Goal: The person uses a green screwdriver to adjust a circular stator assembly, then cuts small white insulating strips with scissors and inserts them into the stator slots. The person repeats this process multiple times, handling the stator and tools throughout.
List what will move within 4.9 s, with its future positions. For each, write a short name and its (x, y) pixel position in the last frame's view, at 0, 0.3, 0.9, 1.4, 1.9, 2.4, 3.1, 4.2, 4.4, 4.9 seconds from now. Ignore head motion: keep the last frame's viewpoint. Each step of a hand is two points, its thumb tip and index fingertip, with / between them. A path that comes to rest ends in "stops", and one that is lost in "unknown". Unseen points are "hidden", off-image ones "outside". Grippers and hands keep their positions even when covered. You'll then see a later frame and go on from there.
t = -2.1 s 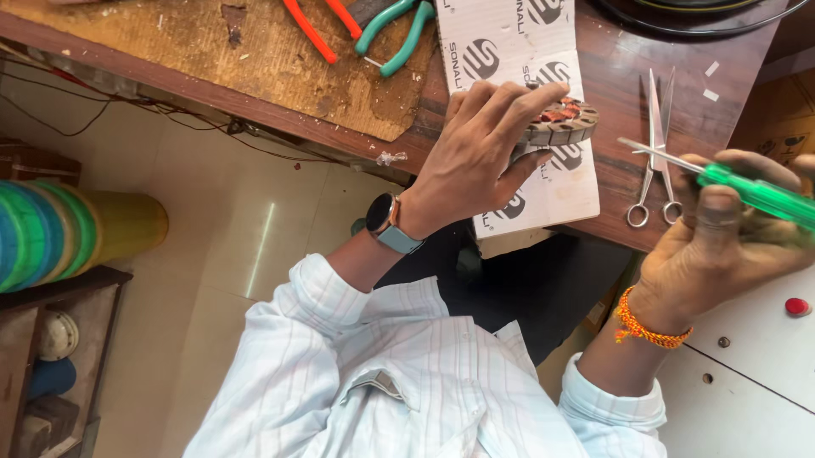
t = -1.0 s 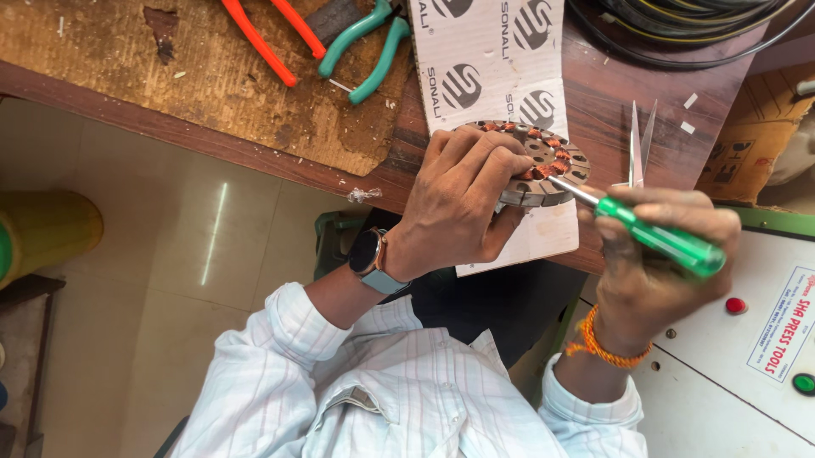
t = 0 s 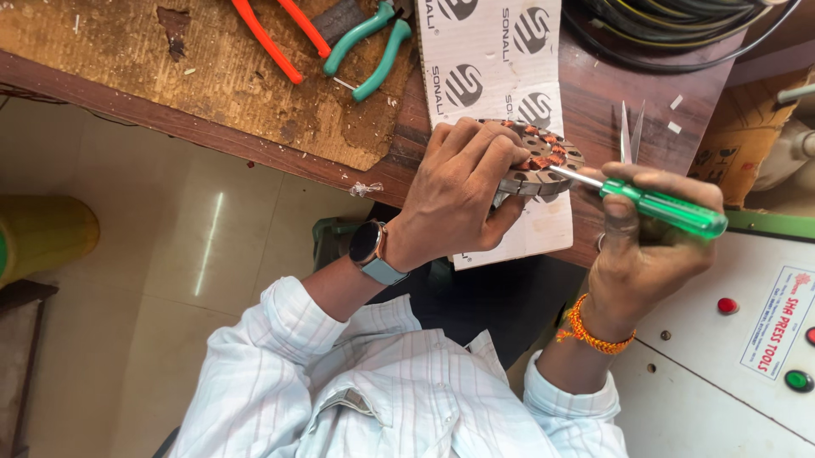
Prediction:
green-handled screwdriver: (637, 198) (641, 192) (729, 320) (614, 295) (580, 261) (586, 274) (603, 253) (635, 170) (584, 133) (584, 133)
circular stator with shaft: (528, 158) (529, 157) (529, 174) (526, 172) (523, 171) (523, 175) (521, 163) (518, 183) (522, 173) (517, 165)
left hand: (521, 193)/(519, 158) (515, 191)/(523, 152) (497, 177)/(521, 152) (513, 170)/(533, 144) (517, 189)/(546, 154) (507, 193)/(542, 162) (494, 165)/(540, 138) (510, 201)/(521, 131) (497, 191)/(528, 137) (488, 182)/(525, 136)
right hand: (608, 191)/(644, 180) (614, 190)/(648, 169) (721, 297)/(727, 276) (594, 260)/(622, 243) (553, 223)/(577, 216) (564, 238)/(595, 229) (565, 217)/(587, 206) (611, 142)/(638, 127) (594, 106)/(617, 81) (534, 180)/(528, 117)

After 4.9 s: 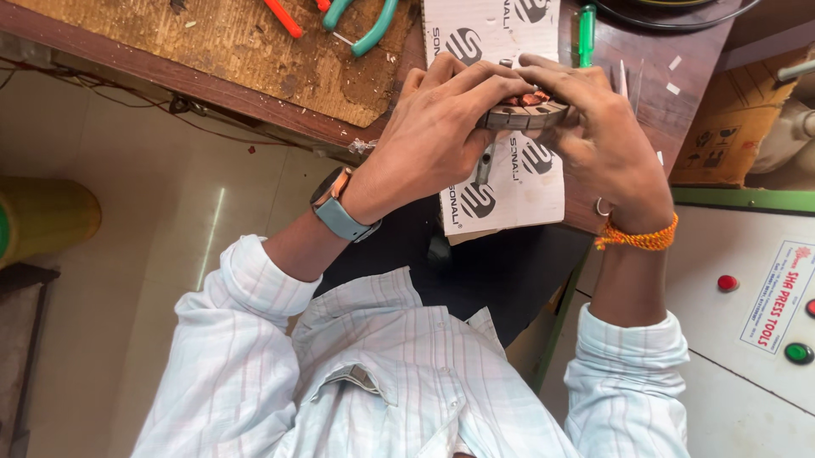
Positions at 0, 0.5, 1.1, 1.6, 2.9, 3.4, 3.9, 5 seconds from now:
circular stator with shaft: (516, 108) (519, 116) (510, 125) stops
bunch of white insulating paper pieces: hidden hidden hidden hidden hidden hidden (265, 172) (398, 134)
left hand: (487, 131)/(523, 78) (500, 134)/(527, 93) (308, 177)/(310, 173) (375, 125)/(376, 119) (382, 101)/(380, 91) (348, 137)/(344, 130) (268, 167)/(267, 166) (384, 128)/(378, 117)
right hand: (532, 130)/(526, 64) (519, 135)/(526, 73) (663, 266)/(650, 252) (608, 284)/(603, 279) (566, 270)/(557, 263) (577, 263)/(566, 256) (603, 271)/(589, 266) (649, 261)/(630, 255)

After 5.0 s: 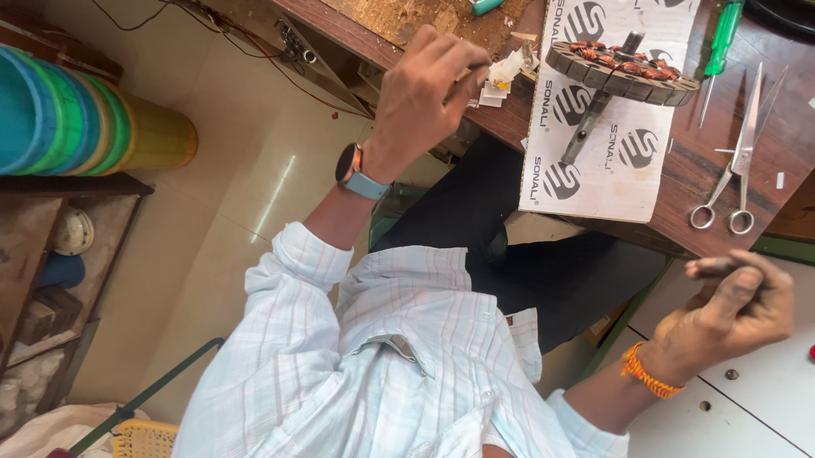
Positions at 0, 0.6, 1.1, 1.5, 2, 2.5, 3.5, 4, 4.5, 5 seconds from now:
steel scissors: (742, 153) (742, 153) (742, 153) (742, 153) (742, 153) (742, 153) (742, 153) (786, 153) (742, 237) (617, 247)
small white insulating strip: hidden hidden hidden hidden (461, 111) (479, 231) (496, 232) (511, 207) (569, 200) (642, 182)
left hand: (486, 73)/(483, 60) (479, 125)/(478, 107) (471, 85)/(484, 72) (471, 142)/(491, 114) (458, 119)/(442, 70) (475, 226)/(477, 180) (501, 237)/(498, 232) (522, 213)/(519, 213) (570, 190)/(574, 187) (641, 182)/(638, 178)
right hand: (747, 276)/(722, 269) (730, 267)/(713, 254) (745, 284)/(720, 269) (710, 282)/(689, 272) (647, 267)/(627, 262) (482, 241)/(486, 233) (519, 238)/(522, 238) (741, 202)/(798, 193) (700, 284)/(779, 252) (572, 305)/(562, 250)

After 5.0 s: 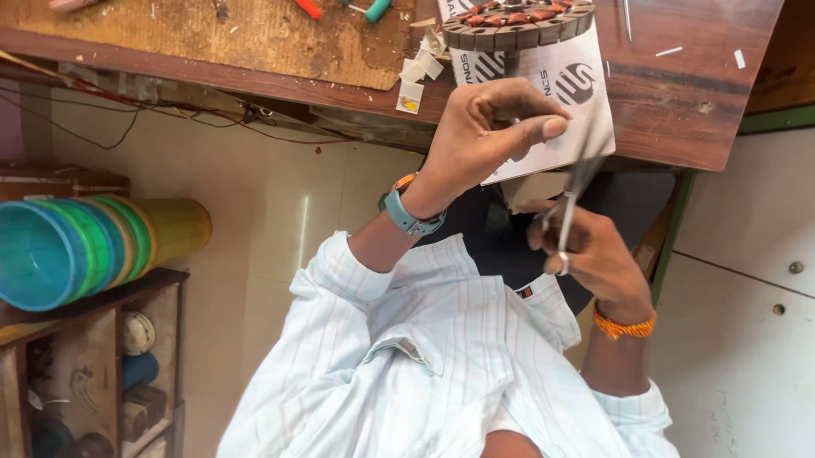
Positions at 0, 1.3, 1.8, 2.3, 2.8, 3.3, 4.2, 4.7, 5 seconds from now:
steel scissors: (572, 193) (703, 176) (717, 155) (519, 179) (522, 160) (516, 159) (588, 164) (593, 173) (503, 191)
small white insulating strip: (560, 126) (558, 140) (575, 164) (518, 114) (512, 116) (506, 116) (494, 107) (501, 108) (499, 133)
left hand: (557, 127)/(557, 123) (537, 128)/(538, 126) (560, 173)/(583, 143) (512, 107)/(513, 105) (504, 110)/(507, 106) (496, 108)/(499, 110) (485, 97)/(490, 98) (486, 113)/(502, 98) (489, 128)/(493, 120)
right hand: (545, 265)/(530, 211) (578, 186)/(599, 140) (587, 164)/(613, 146) (507, 281)/(474, 220) (538, 257)/(485, 210) (527, 253)/(493, 221) (554, 243)/(524, 216) (523, 240)/(518, 192) (479, 272)/(476, 225)

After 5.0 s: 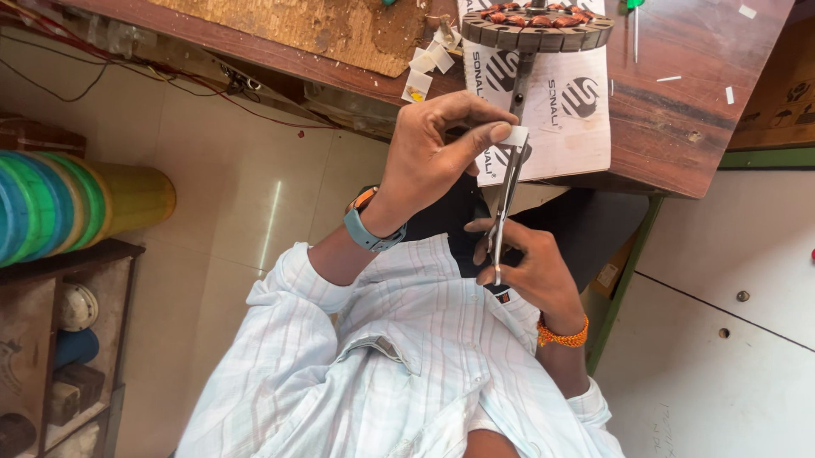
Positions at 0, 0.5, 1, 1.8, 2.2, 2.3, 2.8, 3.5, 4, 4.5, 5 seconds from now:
steel scissors: (507, 197) (506, 194) (505, 202) (517, 203) (525, 215) (582, 206) (716, 104) (697, 75) stops
small white insulating strip: (514, 136) (506, 125) (505, 135) (513, 143) (506, 130) (498, 119) (475, 169) (479, 169) (496, 164) (475, 137) (514, 150)
left hand: (506, 130)/(510, 122) (498, 130)/(502, 124) (498, 127)/(502, 126) (507, 134)/(506, 134) (505, 126)/(506, 125) (495, 116)/(497, 113) (470, 165)/(471, 161) (476, 170)/(469, 169) (488, 164)/(489, 163) (466, 140)/(465, 135) (506, 160)/(511, 142)
right hand: (473, 277)/(473, 229) (472, 279)/(476, 250) (475, 283)/(479, 257) (476, 287)/(486, 265) (490, 279)/(496, 270) (539, 262)/(538, 257) (702, 170)/(733, 148) (487, 176)/(489, 159) (500, 177)/(511, 164) (488, 133)/(491, 122) (530, 143)/(541, 125)

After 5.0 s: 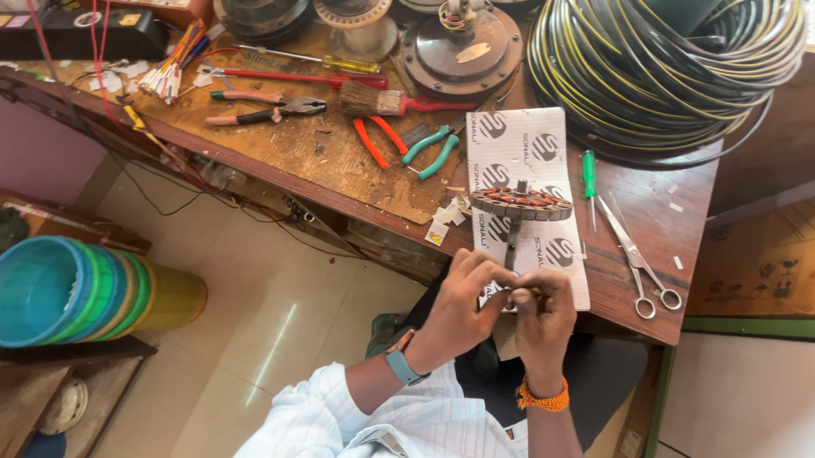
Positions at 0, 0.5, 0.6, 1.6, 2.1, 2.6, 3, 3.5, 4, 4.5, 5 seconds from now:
small white insulating strip: (512, 289) (503, 284) (498, 283) (497, 284) (504, 286) (501, 316) (475, 339) (566, 344) (593, 278) (537, 227) (533, 231)
left hand: (506, 293)/(509, 281) (495, 287)/(495, 280) (491, 290)/(492, 282) (487, 285)/(485, 281) (491, 287)/(491, 280) (488, 329)/(497, 305) (469, 340)/(472, 329) (517, 260)/(541, 223) (532, 212)/(538, 169) (531, 212)/(535, 164) (529, 212)/(539, 186)
right hand: (523, 287)/(530, 277) (505, 287)/(511, 276) (501, 290)/(507, 281) (503, 287)/(506, 277) (503, 285)/(509, 279) (513, 312)/(509, 310) (485, 332)/(483, 339) (574, 346)/(569, 341) (588, 278)/(597, 278) (541, 226)/(545, 224) (536, 229)/(546, 229)

